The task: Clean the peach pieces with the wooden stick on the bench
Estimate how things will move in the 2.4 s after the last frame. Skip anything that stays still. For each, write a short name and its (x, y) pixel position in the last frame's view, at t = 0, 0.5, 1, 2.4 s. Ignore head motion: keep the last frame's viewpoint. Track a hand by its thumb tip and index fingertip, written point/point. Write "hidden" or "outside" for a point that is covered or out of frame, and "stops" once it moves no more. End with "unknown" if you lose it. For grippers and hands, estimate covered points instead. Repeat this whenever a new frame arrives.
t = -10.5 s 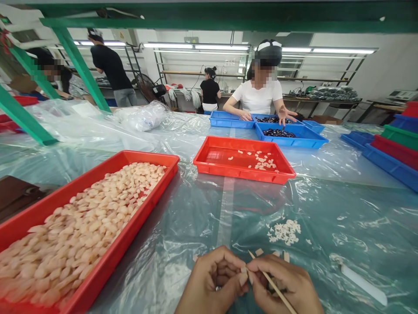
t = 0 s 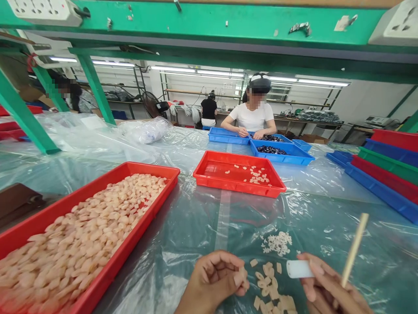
wooden stick: hidden (362, 265) (362, 252) (323, 230)
flat white plastic strip: hidden (333, 266) (359, 288) (350, 287)
bunch of flat peach pieces: (271, 290) (271, 290) (273, 289) (266, 258)

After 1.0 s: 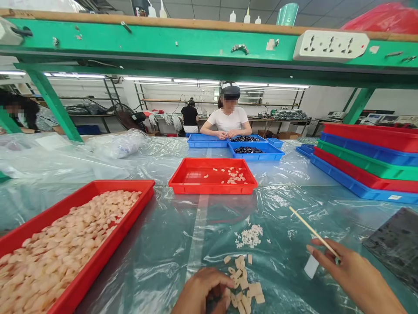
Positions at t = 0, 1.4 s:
wooden stick: (315, 233) (286, 220)
bunch of flat peach pieces: (243, 284) (240, 256)
left hand: (230, 295)/(242, 292) (240, 257)/(240, 266)
right hand: (310, 241)/(309, 245) (288, 224)/(285, 232)

